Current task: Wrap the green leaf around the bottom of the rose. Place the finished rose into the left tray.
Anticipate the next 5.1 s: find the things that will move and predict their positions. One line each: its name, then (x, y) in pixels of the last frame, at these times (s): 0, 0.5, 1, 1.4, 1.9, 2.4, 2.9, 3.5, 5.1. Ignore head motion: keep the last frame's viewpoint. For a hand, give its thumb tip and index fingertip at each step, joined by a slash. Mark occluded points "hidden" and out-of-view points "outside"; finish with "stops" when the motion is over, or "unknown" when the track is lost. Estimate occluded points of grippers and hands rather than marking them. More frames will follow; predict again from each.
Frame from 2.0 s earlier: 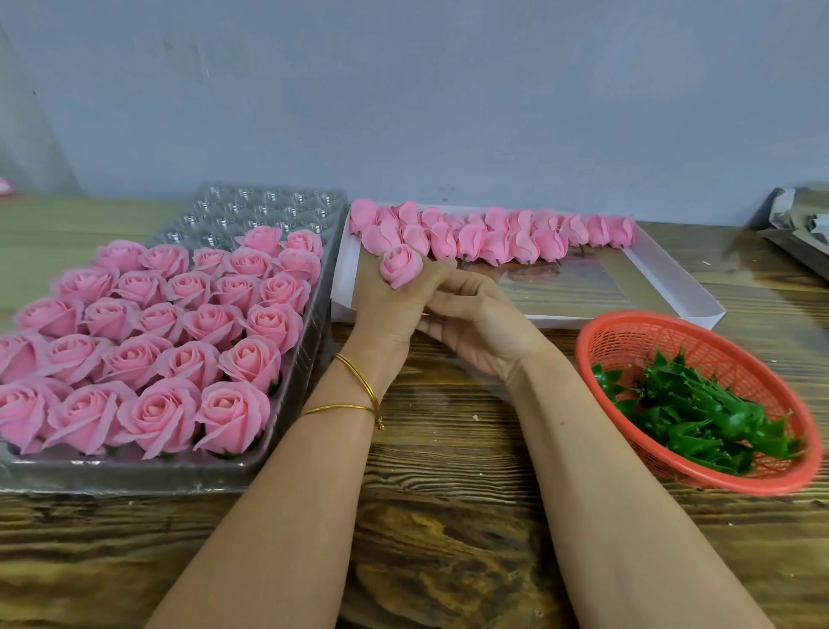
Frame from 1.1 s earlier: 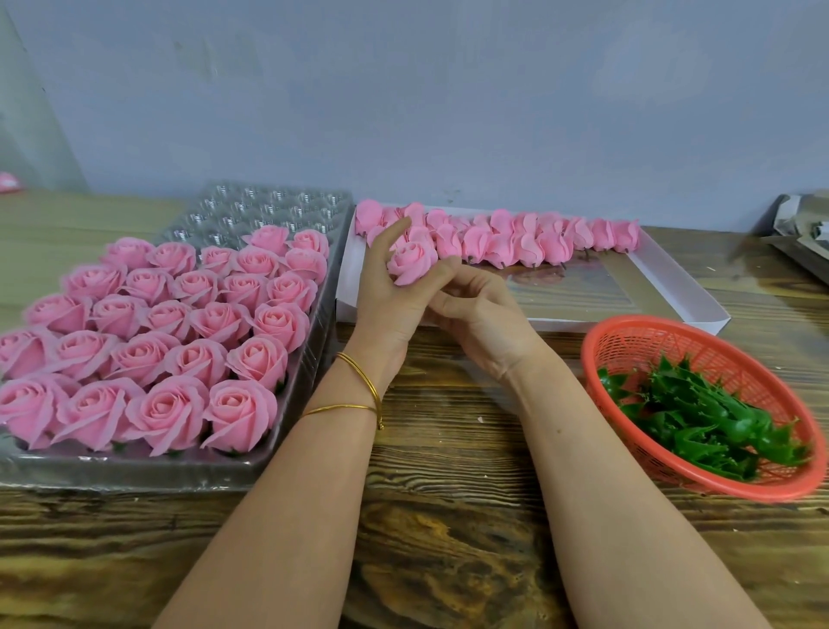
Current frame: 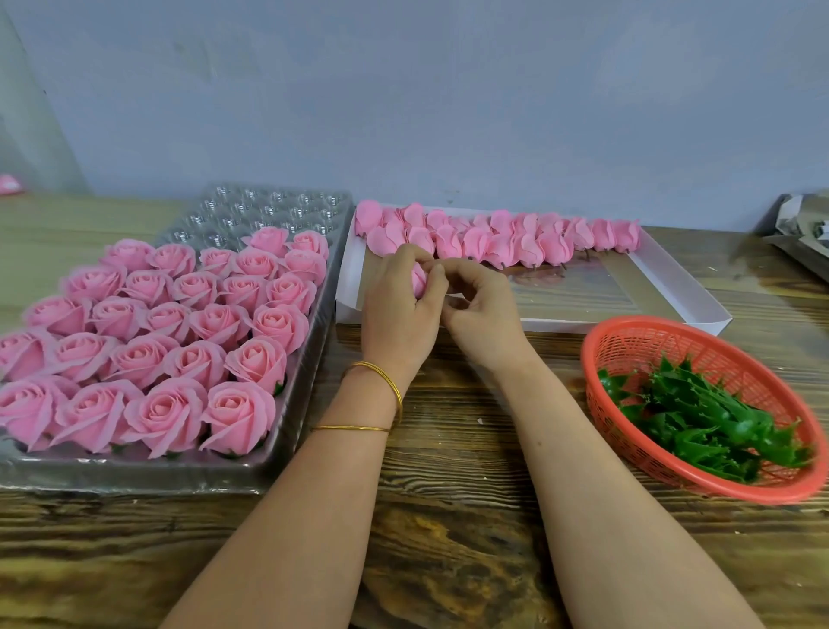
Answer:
pink rose with green base: (418, 279) (418, 279) (407, 262) (412, 81) (250, 63) (225, 208) (239, 231) (242, 234) hidden
left hand: (435, 266)/(433, 265) (431, 272)/(427, 274) (416, 250)/(416, 259) (427, 61)/(426, 90) (266, 84)/(262, 91) (223, 218)/(206, 232) (230, 234)/(214, 250) (233, 237)/(230, 248) unknown
right hand: (435, 299)/(416, 268) (436, 299)/(439, 266) (429, 300)/(443, 261) (430, 298)/(446, 262) (432, 298)/(443, 263) (428, 296)/(438, 263) (430, 298)/(438, 268) (425, 296)/(429, 277) (426, 297)/(428, 282)

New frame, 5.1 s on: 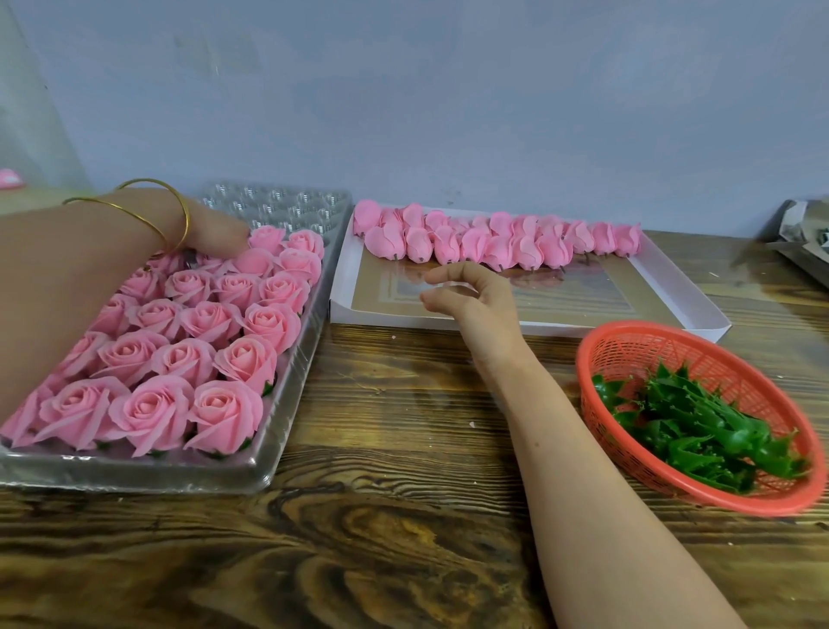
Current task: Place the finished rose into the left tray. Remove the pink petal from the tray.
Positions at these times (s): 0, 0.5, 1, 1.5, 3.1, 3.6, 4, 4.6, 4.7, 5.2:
pink petal bud: (554, 250) (554, 250) (554, 250) (554, 250) (554, 250) (551, 249) (551, 249) (574, 69) (533, 85) (427, 256)
right hand: (420, 298)/(423, 283) (421, 298)/(421, 282) (420, 299)/(421, 282) (421, 298)/(421, 282) (571, 225)/(584, 225) (546, 249)/(554, 247) (547, 254)/(561, 256) (574, 80)/(584, 84) (535, 101)/(542, 103) (428, 279)/(429, 267)

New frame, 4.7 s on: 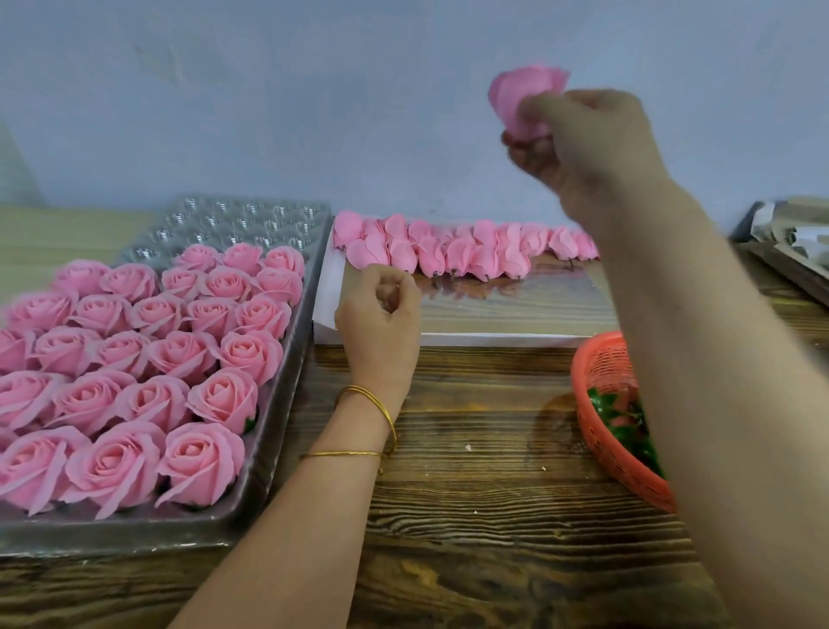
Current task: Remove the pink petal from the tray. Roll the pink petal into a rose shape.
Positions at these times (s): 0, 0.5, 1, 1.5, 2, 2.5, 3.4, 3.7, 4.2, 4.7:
pink petal bud: (525, 100) (418, 279) (413, 290) (406, 292) (421, 305) (408, 296) stops
left hand: (404, 277)/(411, 285) (461, 279)/(443, 270) (453, 290)/(451, 293) (448, 290)/(436, 298) (452, 304)/(449, 307) (444, 281)/(433, 293) (466, 285)/(454, 290) (456, 276)/(462, 283) stops
right hand: (521, 113)/(529, 115) (416, 297)/(417, 285) (415, 313)/(417, 287) (451, 283)/(445, 280) (426, 292)/(436, 282) (443, 311)/(435, 292) (406, 333)/(405, 284) (407, 336)/(410, 289) (407, 333)/(401, 302) (409, 336)/(406, 297)

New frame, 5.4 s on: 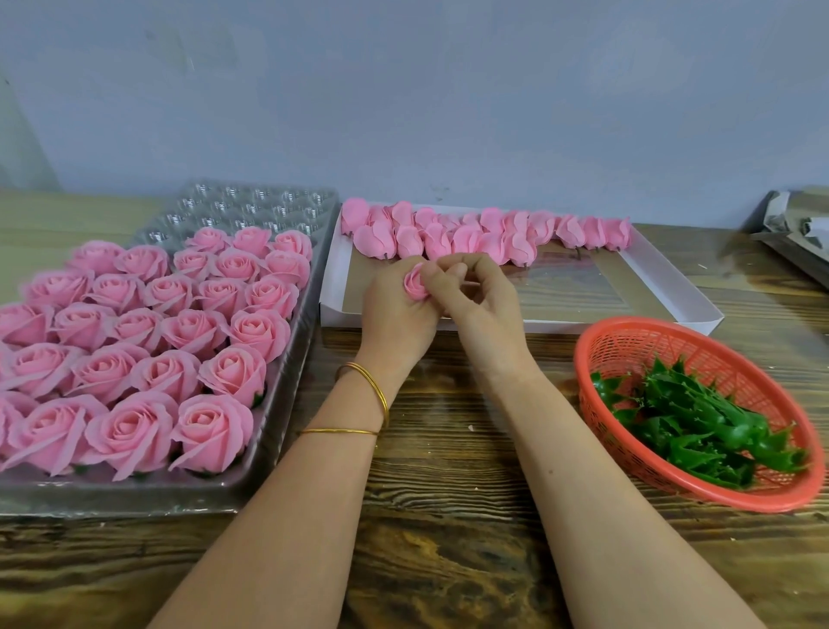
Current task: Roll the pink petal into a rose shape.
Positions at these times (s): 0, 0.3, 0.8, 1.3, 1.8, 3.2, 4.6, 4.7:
pink petal bud: (416, 281) (418, 283) (409, 278) (387, 261) (393, 266) (393, 267) stops
left hand: (459, 265)/(459, 281) (458, 271)/(442, 294) (432, 260)/(431, 290) (423, 225)/(435, 259) (437, 244)/(443, 266) (422, 240)/(435, 272) (438, 254)/(429, 279) (432, 251)/(426, 279)
right hand: (422, 272)/(433, 270) (419, 279)/(433, 269) (434, 264)/(420, 280) (395, 325)/(396, 274) (404, 307)/(406, 267) (397, 301)/(411, 253) (407, 303)/(414, 261) (405, 303)/(412, 260)

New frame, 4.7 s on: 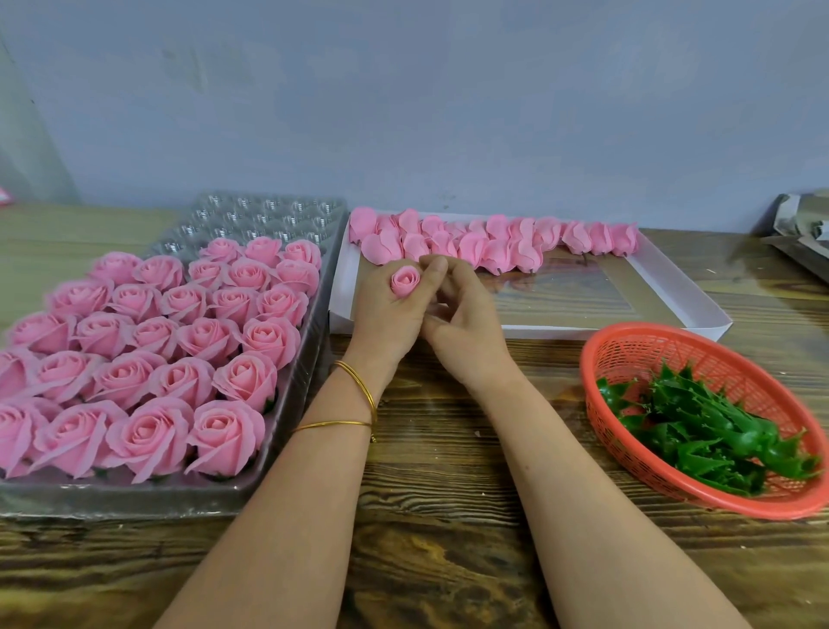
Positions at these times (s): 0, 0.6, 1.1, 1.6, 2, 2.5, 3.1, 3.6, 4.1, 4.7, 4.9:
left hand: (438, 259)/(432, 286) (447, 260)/(440, 289) (432, 246)/(448, 276) (449, 263)/(451, 285) (432, 263)/(427, 295) (443, 266)/(438, 295) (438, 262)/(439, 293) (432, 235)/(439, 276) (447, 244)/(441, 283) (432, 238)/(437, 278) (447, 244)/(443, 283)
right hand: (412, 311)/(419, 268) (412, 309)/(416, 267) (406, 309)/(411, 274) (408, 310)/(419, 271) (423, 264)/(426, 260) (414, 277)/(422, 266) (413, 277)/(414, 277) (405, 318)/(411, 280) (409, 319)/(405, 292) (405, 318)/(414, 296) (405, 321)/(409, 291)

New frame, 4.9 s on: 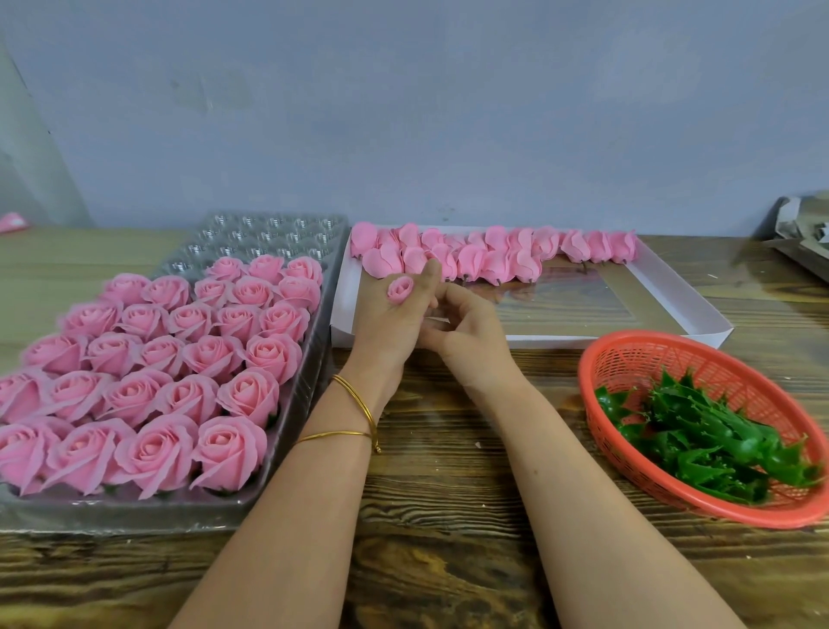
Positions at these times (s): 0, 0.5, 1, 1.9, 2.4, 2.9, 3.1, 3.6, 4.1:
left hand: (442, 259)/(441, 296) (426, 254)/(423, 306) (446, 262)/(446, 292) (430, 260)/(424, 305) (439, 263)/(440, 303) (421, 252)/(427, 302) (432, 257)/(444, 292) (422, 251)/(427, 306) (444, 268)/(447, 285)
right hand: (405, 334)/(407, 304) (405, 336)/(406, 304) (409, 331)/(403, 299) (407, 326)/(395, 298) (409, 326)/(399, 297) (405, 332)/(409, 305) (410, 329)/(408, 305) (411, 326)/(395, 298) (412, 315)/(402, 282)

